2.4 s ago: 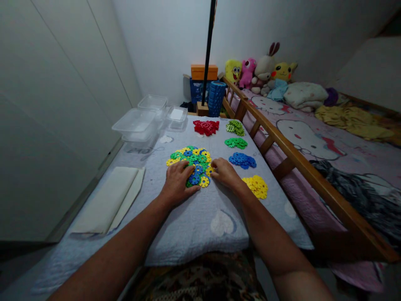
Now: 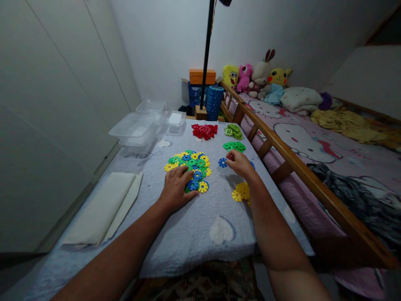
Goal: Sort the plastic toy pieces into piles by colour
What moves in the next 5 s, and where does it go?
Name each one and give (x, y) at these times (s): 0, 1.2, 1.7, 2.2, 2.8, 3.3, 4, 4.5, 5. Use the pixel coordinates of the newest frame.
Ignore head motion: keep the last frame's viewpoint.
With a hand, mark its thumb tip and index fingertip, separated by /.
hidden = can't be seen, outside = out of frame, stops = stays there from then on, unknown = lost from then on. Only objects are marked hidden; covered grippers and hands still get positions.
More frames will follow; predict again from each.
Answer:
yellow plastic flower disc: (203, 186) (203, 186) (203, 183) (227, 177) (233, 185) hidden hidden hidden hidden
blue plastic flower disc: hidden hidden hidden (204, 186) (204, 186) (203, 185) (223, 165) (248, 158) (244, 163)
right hand: (226, 163)/(226, 161) (206, 187)/(206, 182) (204, 187)/(204, 181) (229, 176)/(230, 175) (236, 183)/(233, 183) (208, 186)/(207, 183) (227, 165)/(227, 166) (252, 158)/(249, 158) (249, 164)/(245, 163)

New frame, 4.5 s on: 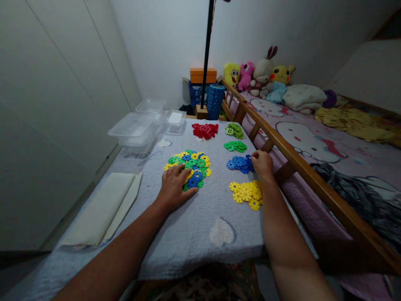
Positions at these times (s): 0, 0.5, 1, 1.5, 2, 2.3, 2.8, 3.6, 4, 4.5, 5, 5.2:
yellow plastic flower disc: (207, 171) (207, 171) (207, 171) (208, 171) (210, 171) (217, 170) (249, 182) hidden hidden hidden hidden hidden
blue plastic flower disc: hidden hidden hidden hidden hidden hidden hidden hidden (200, 173) (204, 165) (247, 157) (245, 161)
left hand: (195, 188)/(191, 172) (195, 188)/(191, 172) (195, 187)/(191, 172) (191, 183)/(187, 170) (192, 184)/(185, 169) (192, 185)/(186, 169) (194, 186)/(186, 169) (192, 183)/(187, 169) (191, 181)/(184, 164) (190, 174)/(182, 159) (187, 159)/(183, 152) (183, 160)/(180, 153)
right hand: (253, 158)/(251, 158) (250, 164)/(246, 163) (233, 162)/(230, 163) (208, 174)/(206, 171) (210, 175)/(209, 168) (220, 170)/(219, 171) (251, 180)/(249, 180) (217, 176)/(213, 174) (199, 177)/(197, 171) (207, 166)/(203, 166) (250, 157)/(249, 156) (248, 159)/(246, 158)

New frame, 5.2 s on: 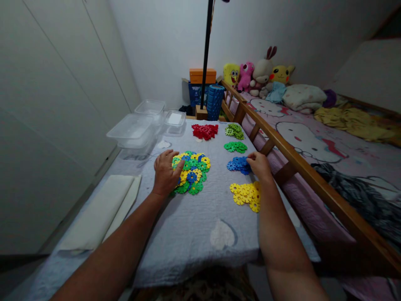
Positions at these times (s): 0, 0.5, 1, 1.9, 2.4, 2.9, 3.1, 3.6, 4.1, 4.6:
green plastic flower disc: hidden hidden hidden (215, 158) (238, 143) hidden hidden hidden hidden hidden
yellow plastic flower disc: hidden hidden hidden (206, 164) (206, 164) (206, 164) (206, 164) (206, 164) (206, 162) (227, 156)
left hand: (183, 162)/(179, 155) (187, 192)/(172, 164) (191, 190)/(177, 164) (188, 176)/(178, 159) (186, 173)/(178, 160) (187, 175)/(178, 160) (187, 175)/(179, 161) (186, 178)/(177, 161) (194, 190)/(181, 165) (193, 183)/(183, 165)
right hand: (248, 160)/(247, 159) (246, 160)/(243, 159) (206, 168)/(199, 160) (219, 158)/(217, 158) (240, 143)/(241, 142) unknown

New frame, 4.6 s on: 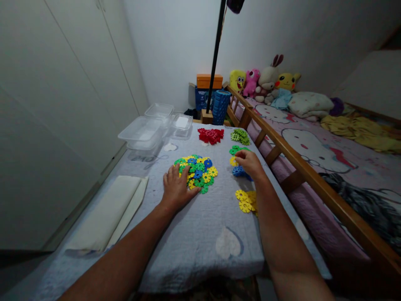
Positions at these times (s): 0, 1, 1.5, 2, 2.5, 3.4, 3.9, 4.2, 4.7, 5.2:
yellow plastic flower disc: (234, 161) (258, 190) (259, 197) hidden hidden hidden hidden hidden hidden hidden
yellow plastic flower disc: (207, 177) (207, 177) (207, 177) (207, 177) (206, 179) (238, 191) hidden hidden hidden hidden
left hand: (198, 187)/(189, 168) (196, 187)/(189, 169) (196, 187)/(188, 169) (196, 189)/(188, 169) (198, 193)/(188, 169) (199, 190)/(190, 169) (197, 189)/(190, 169) (196, 186)/(189, 168) (195, 185)/(190, 169) (192, 182)/(189, 168)
right hand: (235, 159)/(234, 158) (259, 189)/(257, 188) (262, 195)/(259, 194) (216, 184)/(213, 181) (206, 183)/(204, 175) (240, 189)/(237, 190) (227, 182)/(223, 178) (214, 176)/(208, 168) (216, 177)/(213, 171) (219, 177)/(215, 177)

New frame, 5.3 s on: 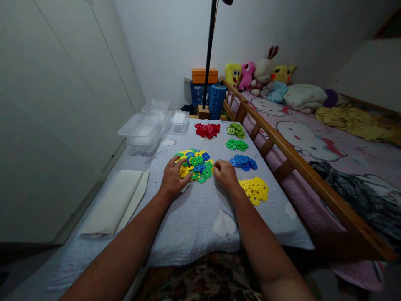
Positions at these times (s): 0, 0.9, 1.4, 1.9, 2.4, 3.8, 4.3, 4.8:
yellow plastic flower disc: (212, 166) (242, 186) hidden hidden hidden hidden hidden hidden
green plastic flower disc: hidden (207, 173) (207, 173) (209, 170) (239, 149) hidden hidden hidden
blue plastic flower disc: (206, 156) (206, 156) (206, 156) (206, 156) (206, 156) (206, 156) (207, 157) (236, 154)
right hand: (217, 169)/(213, 170) (242, 185)/(238, 186) (215, 175)/(211, 172) (211, 177)/(209, 171) (237, 147)/(238, 143) (212, 153)/(210, 152) (208, 160)/(206, 155) (237, 153)/(237, 151)

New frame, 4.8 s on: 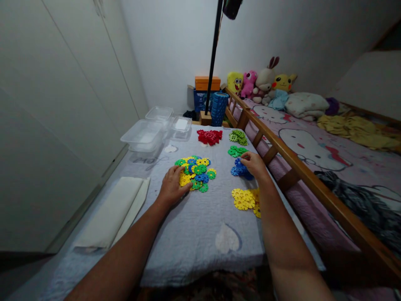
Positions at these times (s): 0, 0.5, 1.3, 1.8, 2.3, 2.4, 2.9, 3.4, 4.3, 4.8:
green plastic flower disc: (211, 175) (211, 175) (211, 174) (227, 160) (240, 153) (240, 153) hidden hidden hidden hidden
green plastic flower disc: (200, 169) (200, 169) (200, 169) (200, 169) (200, 169) (200, 169) (200, 169) (200, 170) (244, 150) hidden
right hand: (240, 161)/(240, 159) (243, 165)/(239, 164) (213, 176)/(211, 173) (231, 160)/(231, 159) (239, 150)/(240, 147) (238, 149)/(239, 147) (225, 155)/(223, 154) (202, 175)/(200, 169) (245, 150)/(246, 148) unknown

